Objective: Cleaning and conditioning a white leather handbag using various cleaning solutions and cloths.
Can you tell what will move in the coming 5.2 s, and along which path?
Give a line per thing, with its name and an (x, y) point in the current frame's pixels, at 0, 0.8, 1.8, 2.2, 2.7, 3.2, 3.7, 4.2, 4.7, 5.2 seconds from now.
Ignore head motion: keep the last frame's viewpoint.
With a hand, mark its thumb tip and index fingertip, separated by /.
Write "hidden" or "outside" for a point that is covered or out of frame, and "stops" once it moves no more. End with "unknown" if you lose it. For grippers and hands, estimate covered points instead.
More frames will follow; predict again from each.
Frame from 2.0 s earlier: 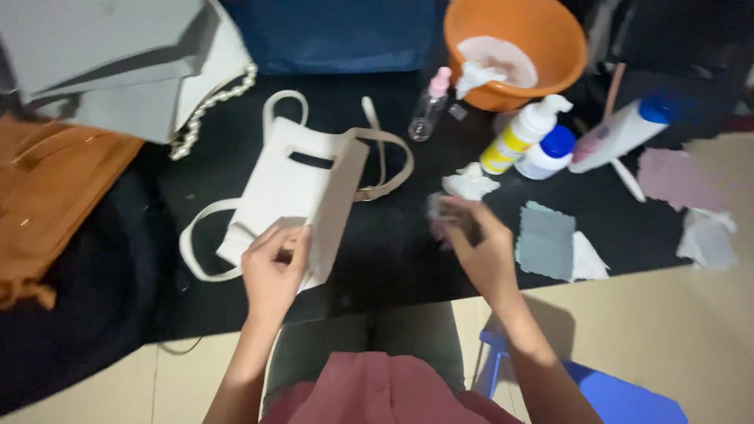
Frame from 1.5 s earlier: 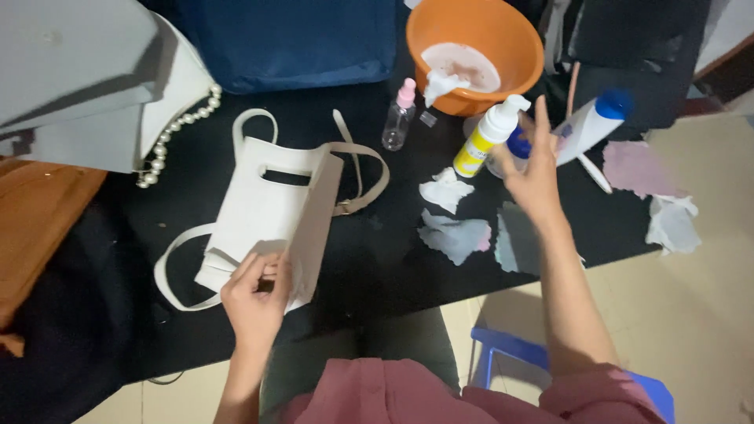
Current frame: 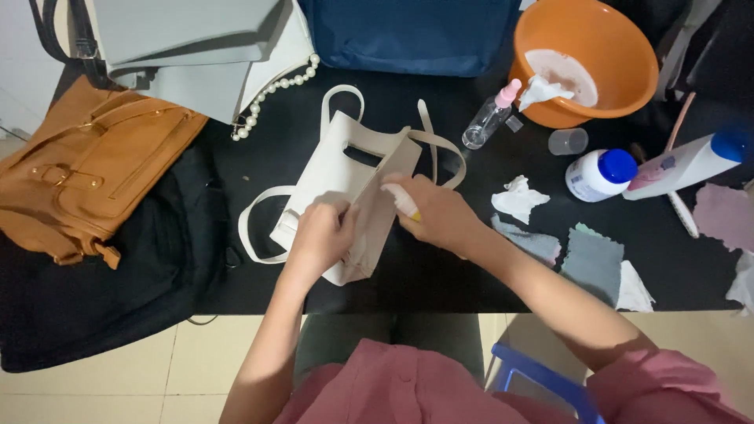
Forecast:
yellow and white foam pump bottle: (406, 204) (409, 197) (551, 130) stops
small crumpled white wipe: (518, 199) (518, 199) (518, 199) (518, 199) (500, 180) (387, 182) (370, 226) (378, 199) (381, 196) (391, 174)
left hand: (354, 209)/(352, 222) (350, 209)/(351, 224) (363, 206)/(349, 229) (380, 203)/(358, 236) (377, 180)/(372, 195) (361, 178)/(363, 186) (359, 181)/(358, 183) (357, 180)/(359, 186) (366, 178)/(368, 190) (362, 179)/(364, 193)
right hand: (392, 215)/(390, 182) (390, 209)/(392, 180) (557, 113)/(630, 77) (523, 238)/(522, 224) (502, 187)/(496, 179) (391, 183)/(390, 172) (375, 220)/(374, 218) (383, 197)/(379, 197) (384, 201)/(384, 196) (396, 174)/(391, 170)

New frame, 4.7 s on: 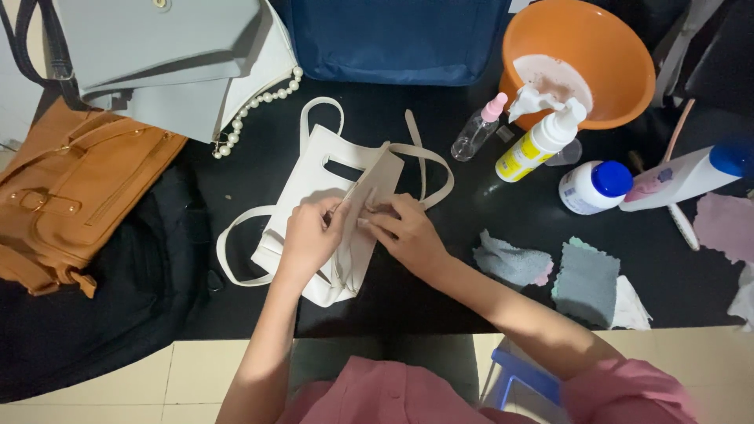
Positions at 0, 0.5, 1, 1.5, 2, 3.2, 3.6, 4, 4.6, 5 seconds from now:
small crumpled white wipe: (368, 216) (378, 192) (389, 170) (391, 168) (362, 229) (386, 182) (384, 184) (374, 207) (368, 215) (388, 176)
right hand: (369, 222)/(369, 217) (382, 193)/(377, 189) (380, 174)/(389, 174) (391, 168)/(386, 164) (362, 239)/(355, 233) (386, 186)/(384, 183) (383, 190)/(384, 188) (372, 215)/(379, 220) (371, 221)/(368, 219) (384, 182)/(385, 179)

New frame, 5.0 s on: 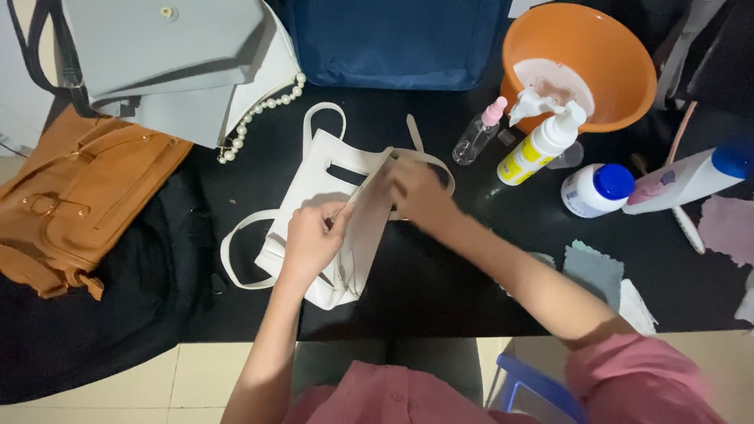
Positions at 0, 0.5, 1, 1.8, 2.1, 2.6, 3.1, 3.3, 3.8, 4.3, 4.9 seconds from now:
small crumpled white wipe: (390, 180) (378, 204) (373, 215) (367, 230) (367, 287) (369, 261) (372, 212) (395, 169) (399, 158) (395, 173) (395, 174)
right hand: (386, 186)/(387, 183) (379, 207)/(379, 206) (378, 221)/(374, 217) (366, 231)/(363, 227) (367, 285)/(375, 273) (371, 262)/(373, 254) (375, 227)/(376, 223) (394, 173)/(397, 162) (397, 164)/(398, 161) (390, 170)/(394, 174) (391, 176)/(394, 176)

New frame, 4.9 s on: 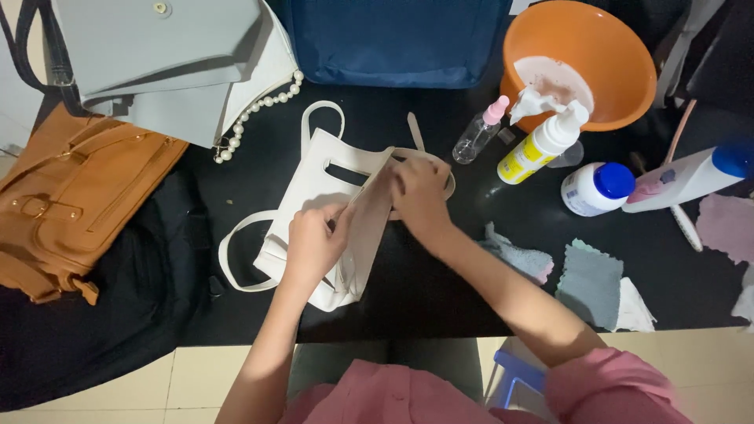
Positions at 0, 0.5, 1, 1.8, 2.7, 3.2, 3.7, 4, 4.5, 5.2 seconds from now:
small crumpled white wipe: (396, 173) (379, 207) (377, 210) (368, 218) (397, 157) (380, 161) (342, 213) (371, 163) (348, 228) (393, 160)
right hand: (392, 175)/(395, 175) (374, 212)/(377, 209) (377, 213)/(384, 217) (365, 223)/(371, 220) (389, 157)/(394, 159) (378, 161)/(379, 159) (351, 228)/(346, 227) (355, 197)/(352, 192) (351, 242)/(350, 237) (390, 174)/(390, 172)

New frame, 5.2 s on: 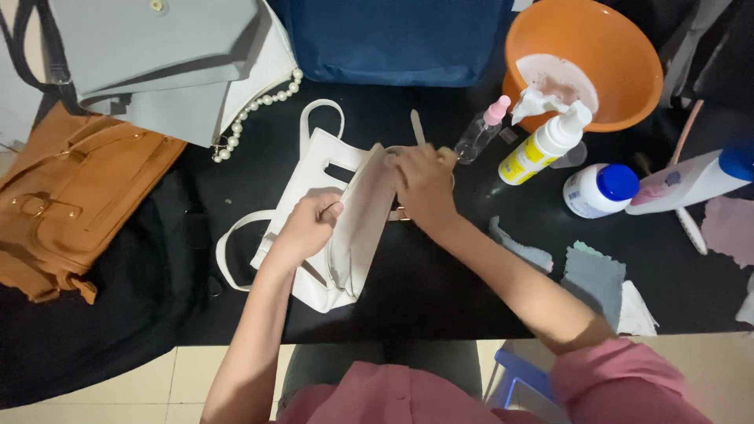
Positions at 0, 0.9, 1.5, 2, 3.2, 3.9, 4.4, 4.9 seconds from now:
small crumpled white wipe: (391, 160) (337, 269) (367, 214) (354, 293) (337, 227) (356, 250) (372, 228) (365, 230)
right hand: (389, 174)/(388, 172) (329, 266)/(330, 264) (366, 216)/(366, 217) (349, 286)/(352, 298) (335, 240)/(335, 234) (353, 253)/(350, 245) (374, 235)/(371, 231) (365, 233)/(367, 230)

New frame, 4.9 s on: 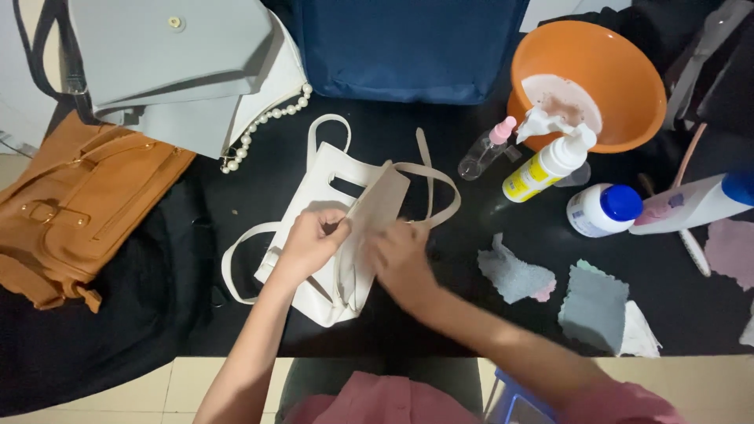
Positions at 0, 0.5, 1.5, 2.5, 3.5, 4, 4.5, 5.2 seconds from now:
small crumpled white wipe: (370, 245) (361, 282) (358, 280) (373, 223) (392, 200) (373, 240) (361, 292) (408, 159)
left hand: (346, 222)/(351, 224) (341, 224)/(350, 223) (343, 223)/(350, 220) (350, 223)/(356, 221) (347, 224)/(352, 224) (351, 222)/(357, 225) (346, 222)/(345, 243) (347, 222)/(353, 222)
right hand: (369, 249)/(372, 246) (355, 281)/(363, 284) (358, 283)/(361, 284) (371, 238)/(376, 216) (390, 213)/(393, 197) (356, 277)/(356, 235) (354, 334)/(355, 286) (414, 170)/(417, 149)

